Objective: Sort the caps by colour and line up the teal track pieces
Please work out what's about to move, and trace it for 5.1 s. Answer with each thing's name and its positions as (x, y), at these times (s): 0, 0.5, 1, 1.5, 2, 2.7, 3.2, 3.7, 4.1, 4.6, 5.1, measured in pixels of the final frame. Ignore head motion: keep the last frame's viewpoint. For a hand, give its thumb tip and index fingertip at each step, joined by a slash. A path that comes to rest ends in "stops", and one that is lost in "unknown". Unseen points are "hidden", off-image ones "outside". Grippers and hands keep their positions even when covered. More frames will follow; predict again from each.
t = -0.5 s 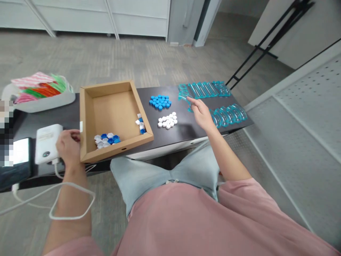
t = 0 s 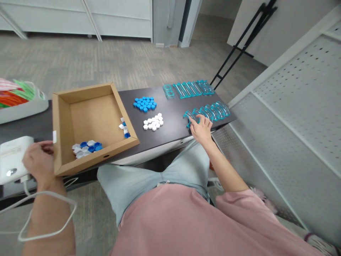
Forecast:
blue cap: (127, 135) (127, 135) (130, 125) (133, 114) (136, 104) (157, 100) hidden hidden hidden hidden hidden
white cap: hidden hidden hidden hidden hidden hidden hidden (123, 126) (164, 110) hidden hidden
right hand: (192, 125)/(188, 118) (182, 120)/(179, 115) (126, 131)/(124, 133) (129, 135)/(128, 134) (131, 110)/(132, 109) (156, 100)/(157, 98) (130, 134)/(127, 137) (125, 129)/(122, 132) (161, 113)/(162, 110) (140, 115)/(135, 113) (120, 127)/(117, 127)

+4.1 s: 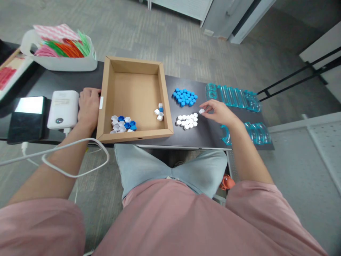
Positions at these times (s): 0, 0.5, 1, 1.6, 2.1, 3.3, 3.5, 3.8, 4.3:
white cap: (157, 112) (157, 112) (153, 109) (201, 103) (199, 123) stops
white cap: (160, 117) (160, 117) (155, 114) (176, 113) (176, 113) (204, 113) (203, 114) (206, 111) (199, 113)
right hand: (197, 113)/(198, 109) (180, 109)/(175, 105) (153, 112)/(150, 111) (198, 108)/(200, 102) (199, 128)/(202, 120) (199, 111)/(202, 112) (199, 112)/(199, 111) (202, 109)/(201, 109) (197, 109)/(197, 111)

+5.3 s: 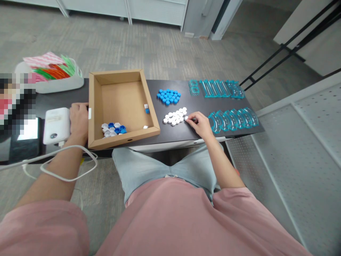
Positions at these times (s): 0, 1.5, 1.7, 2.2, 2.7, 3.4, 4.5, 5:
white cap: (146, 106) (189, 115) stops
blue cap: (147, 111) (147, 111) (147, 111) (162, 95) (174, 81) hidden hidden hidden
left hand: (88, 112)/(88, 105) (89, 111)/(91, 105) (89, 111)/(91, 105) (91, 111)/(93, 106) (91, 112)/(92, 105) (91, 112)/(93, 105) (95, 111)/(97, 106) (97, 111)/(98, 106)
right hand: (184, 119)/(188, 121) (189, 118)/(191, 112) (188, 109)/(188, 104) (143, 112)/(143, 113) (173, 86)/(172, 82) (155, 90)/(155, 86) (124, 132)/(104, 126) (126, 130)/(117, 128)

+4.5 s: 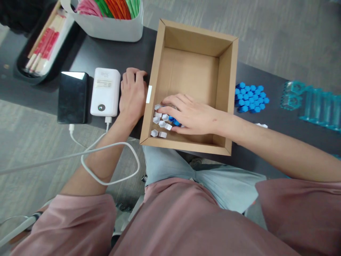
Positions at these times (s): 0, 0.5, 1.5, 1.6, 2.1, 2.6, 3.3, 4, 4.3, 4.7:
white cap: hidden hidden (299, 133) (277, 144) (272, 143) hidden hidden hidden hidden hidden
blue cap: hidden hidden (176, 112) (176, 112) (176, 112) (178, 110) (257, 101) hidden hidden hidden
blue cap: hidden hidden (180, 103) (180, 103) (180, 103) (180, 103) (180, 103) (179, 100) (241, 74) (262, 89)
left hand: (144, 82)/(147, 76) (146, 83)/(148, 76) (138, 83)/(143, 74) (139, 82)/(143, 74) (140, 82)/(143, 75) (142, 82)/(146, 76) (140, 82)/(141, 73) stops
right hand: (172, 126)/(155, 112) (177, 127)/(167, 120) (296, 135)/(299, 131) (273, 144)/(278, 143) (267, 143)/(272, 144) (180, 114)/(175, 113) (256, 101)/(256, 106) (181, 105)/(173, 103) (237, 81)/(233, 71) (262, 89)/(267, 88)

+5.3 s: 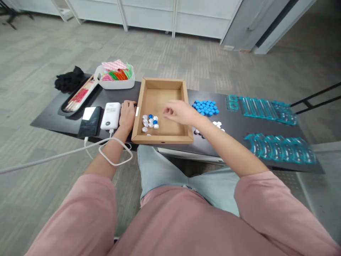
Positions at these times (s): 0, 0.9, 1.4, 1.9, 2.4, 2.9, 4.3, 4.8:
white cap: hidden (196, 107) (225, 125) hidden hidden hidden hidden hidden
white cap: hidden (154, 124) (154, 124) (154, 124) (184, 117) (211, 139) stops
white cap: hidden (155, 118) (155, 118) (155, 118) (155, 118) (155, 118) (228, 126) (222, 137)
right hand: (166, 115)/(164, 115) (195, 107)/(195, 106) (223, 124)/(223, 127) (162, 122)/(160, 121) (181, 120)/(181, 117) (211, 142)/(210, 142) (225, 127)/(229, 126) (222, 139)/(227, 138)

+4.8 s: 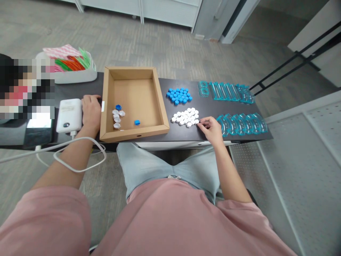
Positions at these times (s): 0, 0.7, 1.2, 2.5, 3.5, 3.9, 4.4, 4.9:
white cap: (122, 113) (122, 115) (179, 105) hidden hidden hidden hidden hidden
white cap: (117, 126) (117, 126) (117, 126) (117, 125) (176, 122) (177, 122) hidden hidden
white cap: hidden hidden hidden hidden (128, 129) (128, 129) (128, 129) (140, 110)
right hand: (198, 124)/(202, 123) (125, 115)/(119, 113) (175, 109)/(175, 105) (119, 126)/(117, 127) (176, 124)/(178, 124) (178, 123)/(177, 125) (135, 127)/(127, 128) (139, 114)/(136, 109)

